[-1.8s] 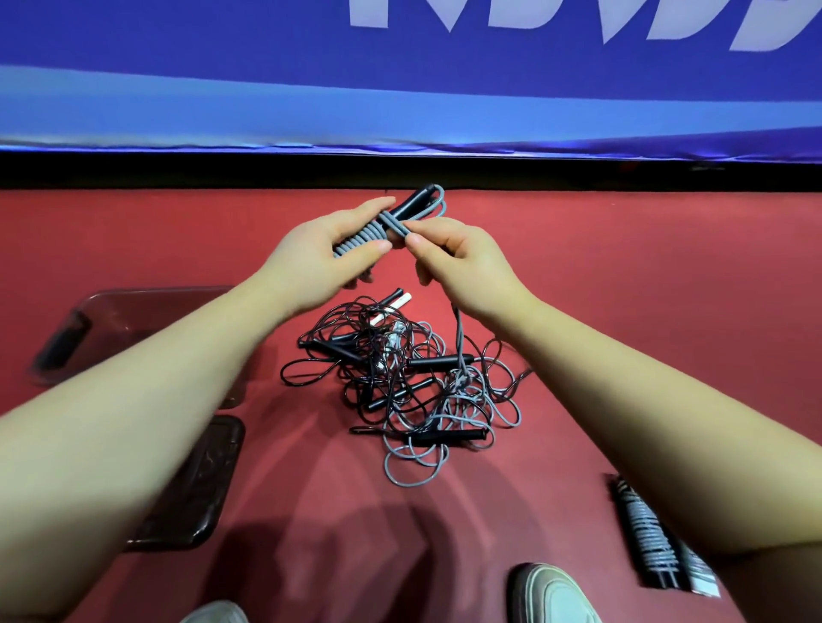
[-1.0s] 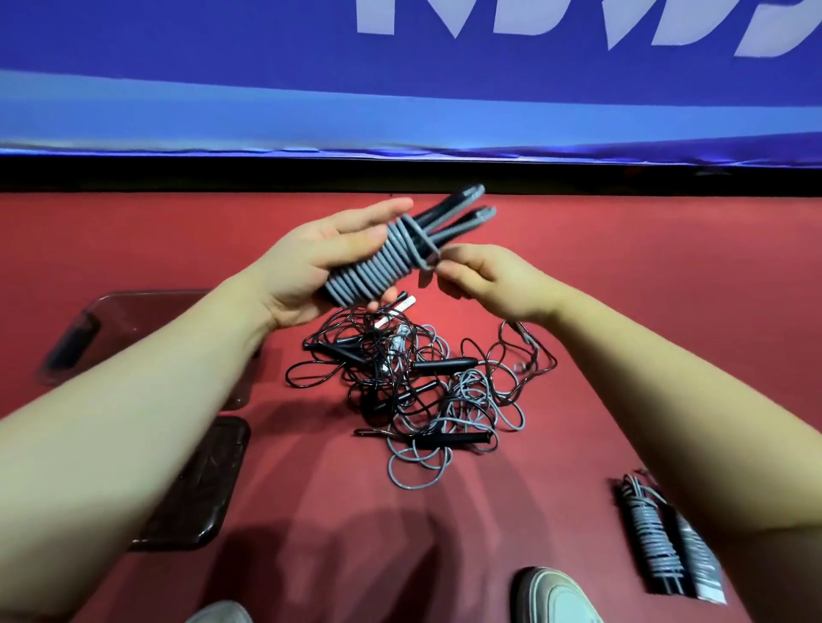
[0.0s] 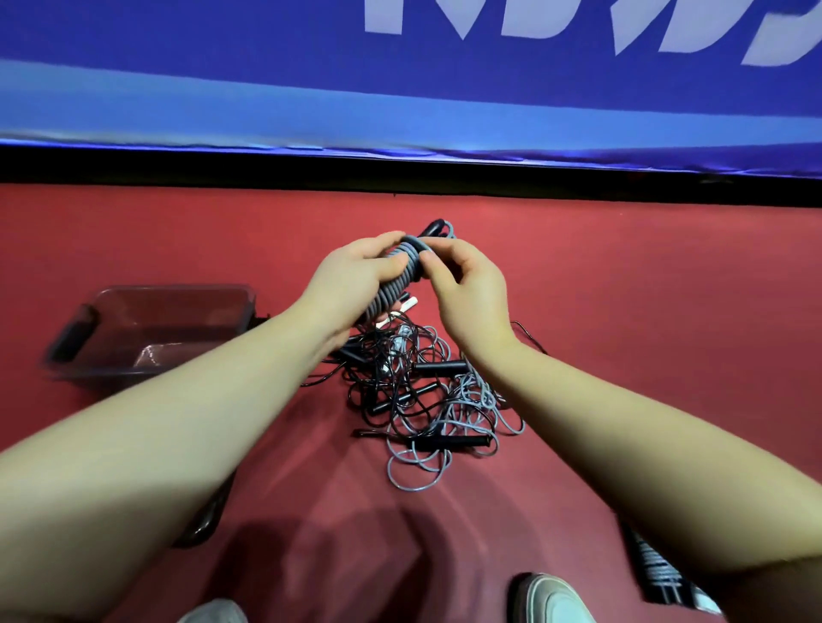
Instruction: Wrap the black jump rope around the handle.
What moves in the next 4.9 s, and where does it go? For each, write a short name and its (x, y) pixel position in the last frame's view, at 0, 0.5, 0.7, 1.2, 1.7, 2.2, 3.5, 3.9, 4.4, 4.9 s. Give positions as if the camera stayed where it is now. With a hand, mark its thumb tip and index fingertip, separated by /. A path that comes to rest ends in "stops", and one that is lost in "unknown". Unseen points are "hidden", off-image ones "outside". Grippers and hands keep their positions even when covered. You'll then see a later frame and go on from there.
gray jump rope with black handles: (398, 274) (385, 227) (384, 240) (442, 370) (401, 290) (412, 275) (404, 246) (405, 256) (394, 252) (395, 258)
left hand: (402, 260)/(408, 230) (382, 202)/(394, 174) (383, 218)/(402, 189) (455, 369)/(490, 349) (408, 278)/(417, 249) (425, 267)/(446, 236) (409, 269)/(408, 198) (420, 281)/(392, 180) (415, 275)/(397, 198) (418, 281)/(412, 195)
right hand: (426, 255)/(414, 242) (433, 248)/(431, 258) (452, 263)/(436, 283) (457, 332)/(456, 337) (439, 244)/(443, 256) (435, 278)/(433, 285) (440, 214)/(442, 214) (428, 203)/(409, 188) (425, 199)/(412, 195) (424, 201)/(421, 155)

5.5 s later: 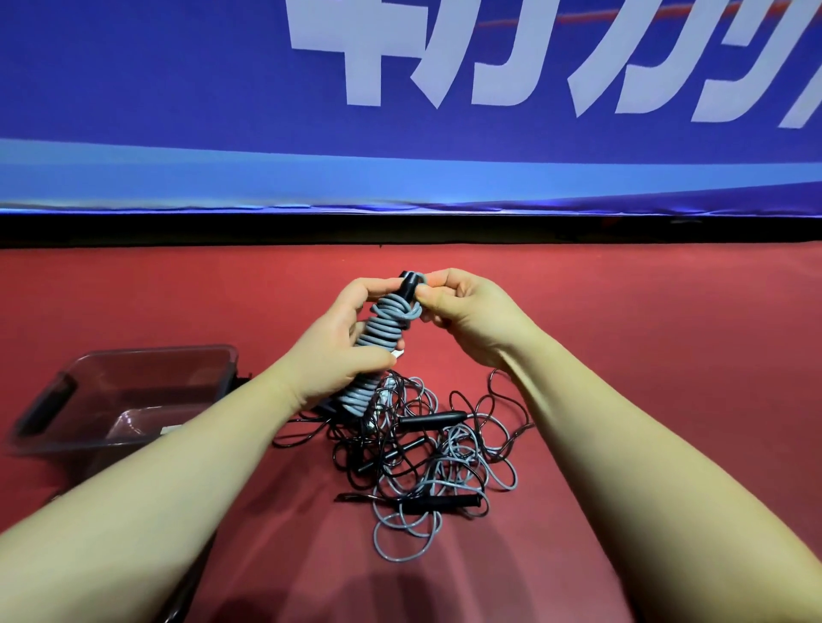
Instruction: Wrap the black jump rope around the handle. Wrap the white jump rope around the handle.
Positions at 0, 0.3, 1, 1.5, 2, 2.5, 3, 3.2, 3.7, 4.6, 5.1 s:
gray jump rope with black handles: (380, 338) (386, 335) (385, 358) (398, 377) (484, 419) (602, 532) (623, 602) (609, 613) stops
gray jump rope with white handles: (439, 457) (439, 457) (439, 457) (439, 457) (439, 457) (439, 457) (439, 457) (439, 457) (439, 457) (462, 422) (470, 427)
left hand: (399, 363)/(407, 287) (403, 356)/(411, 284) (413, 357)/(401, 320) (416, 371)/(412, 343) (476, 401)/(479, 404) (580, 523)/(580, 521) (583, 587)/(586, 596) (551, 562)/(559, 582) (395, 464)/(403, 477) (457, 395)/(441, 375) (377, 400)/(381, 413)
right hand: (412, 292)/(414, 288) (413, 281)/(430, 290) (432, 303)/(420, 298) (437, 326)/(430, 317) (483, 409)/(487, 395) (587, 531)/(599, 509) (619, 602)/(628, 580) (612, 560)/(617, 557) (472, 456)/(481, 435) (450, 323)/(449, 342) (463, 242)/(455, 253)

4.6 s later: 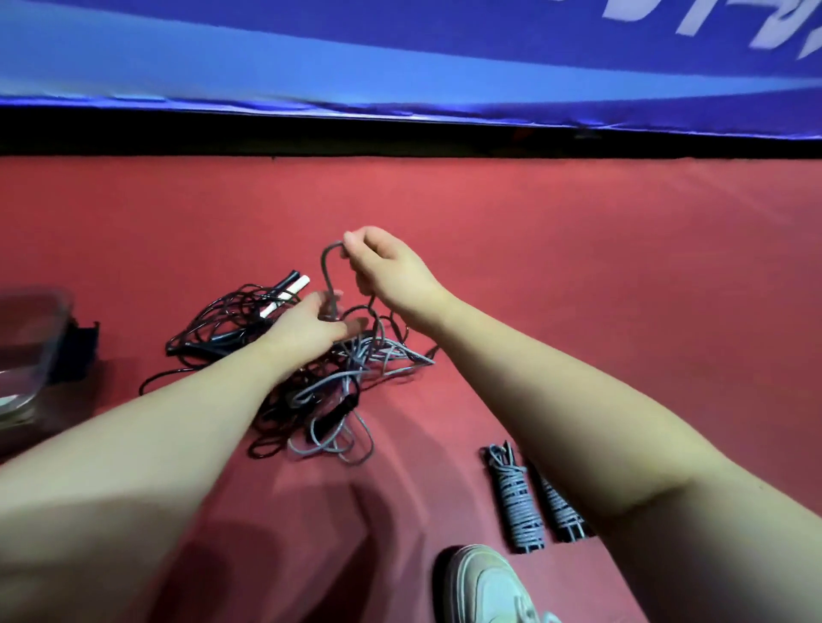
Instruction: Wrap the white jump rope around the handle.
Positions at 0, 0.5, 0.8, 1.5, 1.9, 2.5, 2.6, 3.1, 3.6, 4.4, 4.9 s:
gray jump rope with white handles: (353, 353) (342, 345) (324, 361) (312, 368) (323, 344) (294, 332) (282, 331) (297, 344) (296, 360) (263, 272) (288, 323)
tangled black jump ropes: (283, 366) (283, 366) (283, 366) (283, 366) (283, 366) (283, 366) (283, 366) (283, 366) (240, 388) (178, 417) (178, 417)
left hand: (363, 322)/(346, 301) (268, 337)/(275, 352) (215, 224)/(245, 247) (252, 189)/(257, 181) (288, 218)/(282, 209) (281, 143)/(294, 179) (274, 103)/(290, 147) (200, 258)/(211, 263) (269, 357)/(255, 321) outside (292, 257)/(311, 235)
right hand: (344, 235)/(344, 258) (345, 113)/(336, 130) (359, 211)/(361, 222) (320, 230)/(287, 225) (336, 128)/(312, 112) (297, 189)/(317, 131) (294, 260)/(284, 223) (305, 56)/(287, 100) (321, 66)/(294, 103) (289, 261)/(271, 269) outside

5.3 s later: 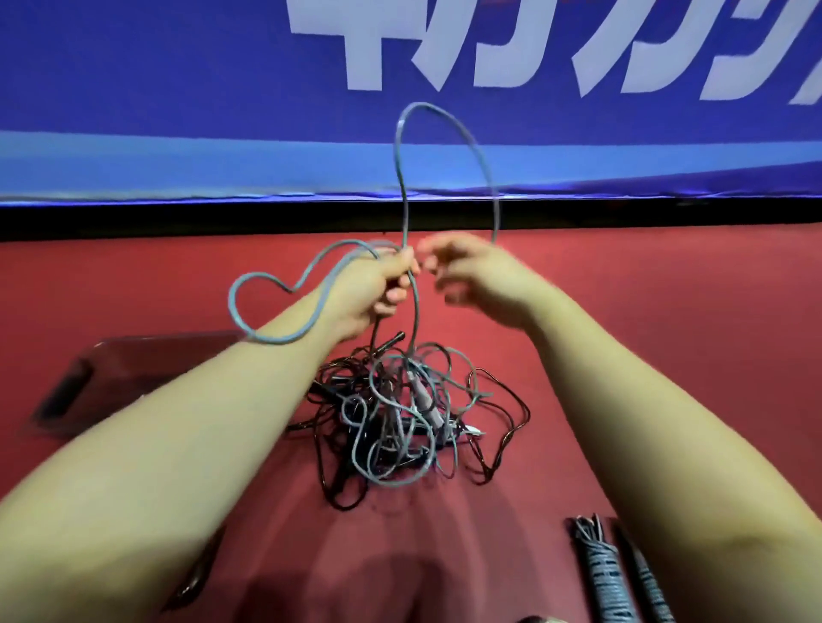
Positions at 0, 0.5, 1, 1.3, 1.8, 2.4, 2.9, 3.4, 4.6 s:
gray jump rope with white handles: (405, 353) (397, 315) (391, 303) (328, 275) (252, 287) (332, 293) (344, 276) (339, 282) (333, 266)
tangled black jump ropes: (366, 424) (366, 424) (366, 424) (366, 424) (309, 396) (326, 391) (329, 385) (347, 392) (343, 402)
left hand: (411, 252)/(413, 271) (340, 240)/(354, 246) (414, 253)/(403, 271) (319, 160)/(324, 190) (218, 227)/(219, 240) (352, 299)/(364, 289) (374, 285)/(391, 253) (336, 264)/(342, 257) (343, 229)/(340, 237)
right hand: (437, 282)/(415, 256) (453, 223)/(448, 230) (435, 173)/(425, 174) (346, 402)/(361, 355) (353, 253)/(366, 277) (359, 230)/(344, 232) (362, 217)/(337, 182) (472, 200)/(449, 236) (367, 308)/(358, 309)

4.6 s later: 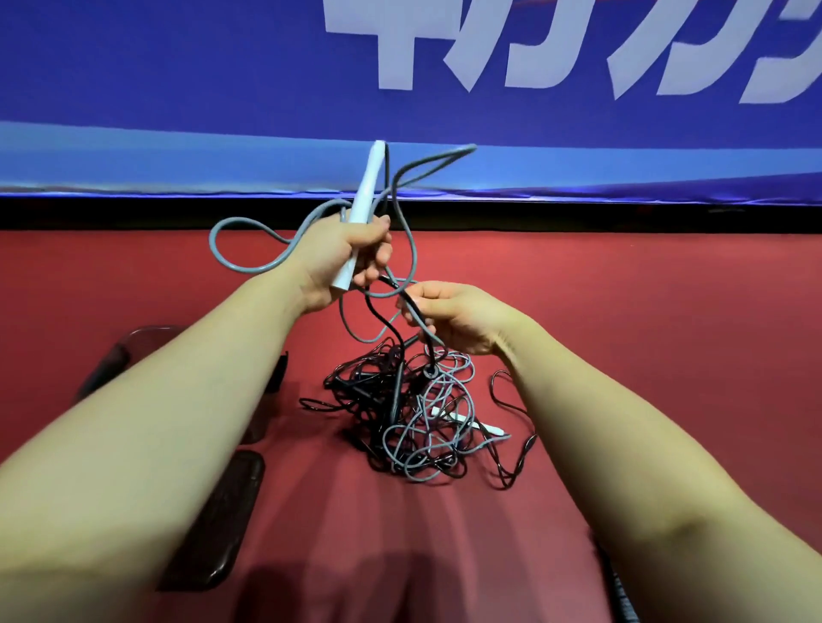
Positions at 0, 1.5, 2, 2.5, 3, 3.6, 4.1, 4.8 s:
gray jump rope with white handles: (375, 263) (304, 276) (396, 393) (432, 311) (450, 330) (380, 263) (458, 352) (462, 383)
tangled black jump ropes: (385, 398) (445, 424) stops
left hand: (386, 226)/(384, 235) (266, 202)/(261, 203) (344, 391)/(339, 400) (425, 325)/(443, 304) (452, 333)/(450, 329) (380, 147)/(388, 156) (461, 336)/(472, 332) (475, 402)/(477, 404)
right hand: (405, 306)/(397, 307) (533, 361)/(531, 356) (498, 283)/(493, 283) (513, 72)/(492, 59) (516, 176)/(505, 203) (452, 365)/(461, 380) (512, 111)/(496, 150) (614, 240)/(600, 229)

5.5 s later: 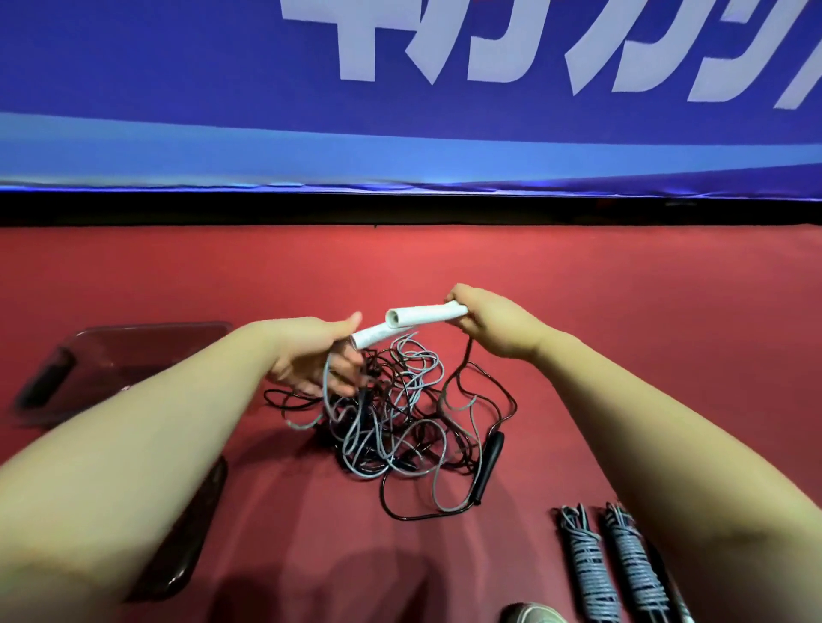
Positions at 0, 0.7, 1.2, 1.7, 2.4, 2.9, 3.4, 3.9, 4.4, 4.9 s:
gray jump rope with white handles: (408, 328) (395, 320) (396, 309) (375, 297) (330, 287) (310, 294) (310, 279) (317, 261) (331, 254) (346, 262)
left hand: (366, 314)/(366, 368) (386, 339)/(385, 327) (401, 327)/(393, 311) (377, 289)/(376, 281) (335, 246)/(337, 253) (311, 257)/(312, 261) (306, 253)/(305, 238) (306, 233)/(304, 220) (326, 230)/(331, 226) (329, 248)/(336, 235)
right hand: (445, 314)/(447, 312) (429, 280)/(410, 300) (416, 259)/(413, 279) (411, 286)/(399, 304) (403, 320)/(399, 330) (392, 290)/(387, 281) (347, 304)/(342, 323) (365, 262)/(371, 291) (398, 257)/(397, 282) (400, 257)/(398, 243)

